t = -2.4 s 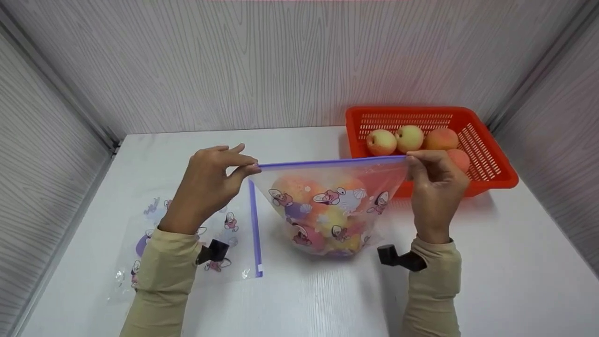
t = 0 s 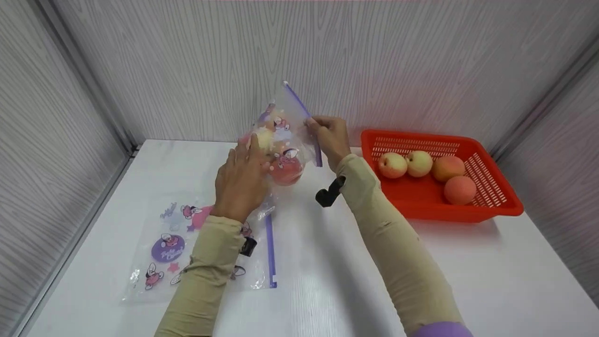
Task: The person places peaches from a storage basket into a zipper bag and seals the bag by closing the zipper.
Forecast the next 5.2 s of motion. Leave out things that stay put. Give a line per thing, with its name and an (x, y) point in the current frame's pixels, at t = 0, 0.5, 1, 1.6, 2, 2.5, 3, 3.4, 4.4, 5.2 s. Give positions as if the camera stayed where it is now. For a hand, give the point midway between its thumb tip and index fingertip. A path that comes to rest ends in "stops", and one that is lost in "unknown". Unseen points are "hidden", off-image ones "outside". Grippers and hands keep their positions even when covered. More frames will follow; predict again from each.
printed zipper bag full of peaches: hidden (305, 163) (310, 164) (311, 165) (314, 166) (313, 167) (313, 170) (317, 167) stops
clear printed bag with purple zipper: (201, 243) (201, 243) (201, 243) (201, 243) (201, 243) (201, 243) (201, 243) (201, 243) (194, 246) (216, 239)

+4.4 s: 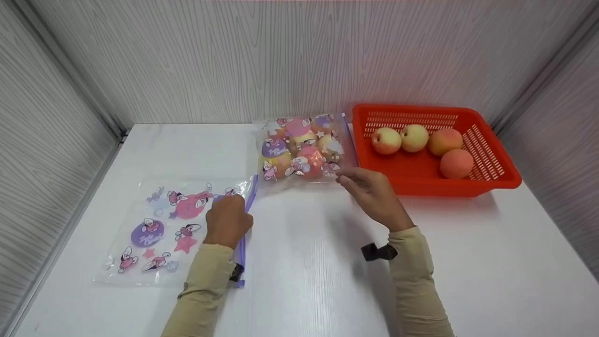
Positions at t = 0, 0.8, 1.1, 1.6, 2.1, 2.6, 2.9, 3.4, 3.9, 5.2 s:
clear printed bag with purple zipper: (183, 228) (203, 221) (232, 214) (258, 219) (263, 221) (269, 218) (269, 218) (272, 219) (283, 206) (288, 216)
left hand: (241, 210) (256, 200) (282, 200) (308, 197) (316, 193) (315, 191) (315, 189) (305, 184) (260, 184) (274, 182)
right hand: (333, 174) (323, 186) (311, 194) (308, 191) (315, 183) (318, 177) (315, 178) (318, 183) (343, 180) (346, 185)

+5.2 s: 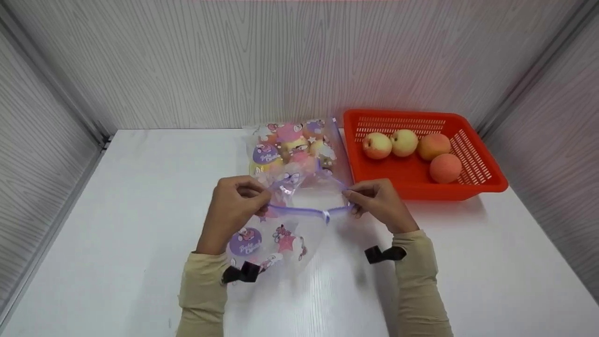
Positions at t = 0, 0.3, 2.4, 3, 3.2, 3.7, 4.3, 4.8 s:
pink-orange peach: (445, 168) (445, 168) (443, 169) (435, 171) (433, 166) (426, 152) (392, 150) (371, 155)
left hand: (267, 190) (256, 188) (282, 191) stops
right hand: (340, 191) (344, 190) (432, 163) (425, 165) (427, 158) (426, 146) (396, 146) (377, 153)

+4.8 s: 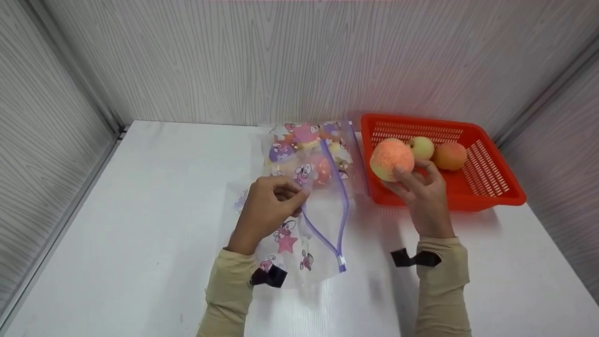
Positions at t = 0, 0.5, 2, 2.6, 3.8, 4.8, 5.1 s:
pink-orange peach: (392, 160) (375, 165) (288, 232) stops
pale yellow peach with pink blush: (393, 150) (393, 150) (393, 150) (393, 150) (392, 155) (394, 170) (394, 173)
right hand: (398, 159) (382, 160) (381, 162) (416, 118) (388, 150) (390, 162) (388, 163)

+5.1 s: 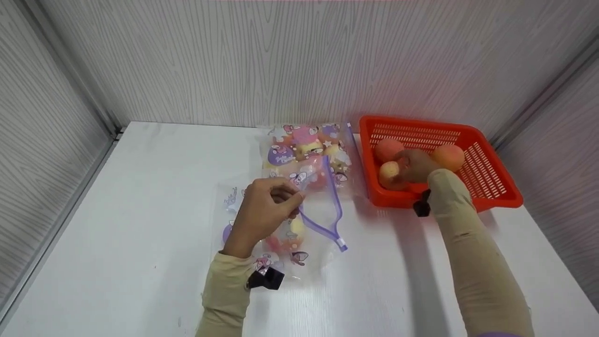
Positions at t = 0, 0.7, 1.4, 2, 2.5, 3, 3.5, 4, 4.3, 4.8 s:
pale yellow peach with pink blush: (393, 175) (392, 170) (393, 161) (374, 172) (350, 186) (328, 191) (307, 212) stops
right hand: (387, 165) (390, 159) (396, 153) (378, 163) (353, 178) (350, 178) (367, 170) (402, 160) (363, 177) (328, 211)

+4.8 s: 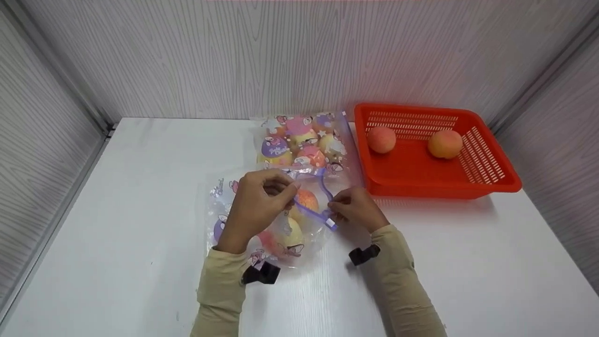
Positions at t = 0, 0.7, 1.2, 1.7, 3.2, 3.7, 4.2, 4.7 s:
clear printed bag with purple zipper: (271, 220) (282, 214) stops
pale yellow peach with pink blush: (381, 139) (381, 139) (381, 139) (381, 139) (382, 143) (381, 150) (382, 159) (386, 154)
left hand: (294, 182) (280, 176) (279, 175) (280, 176) stops
right hand: (324, 202) (330, 176) (336, 174) (387, 152) (378, 143) (376, 144) (374, 155) (380, 145)

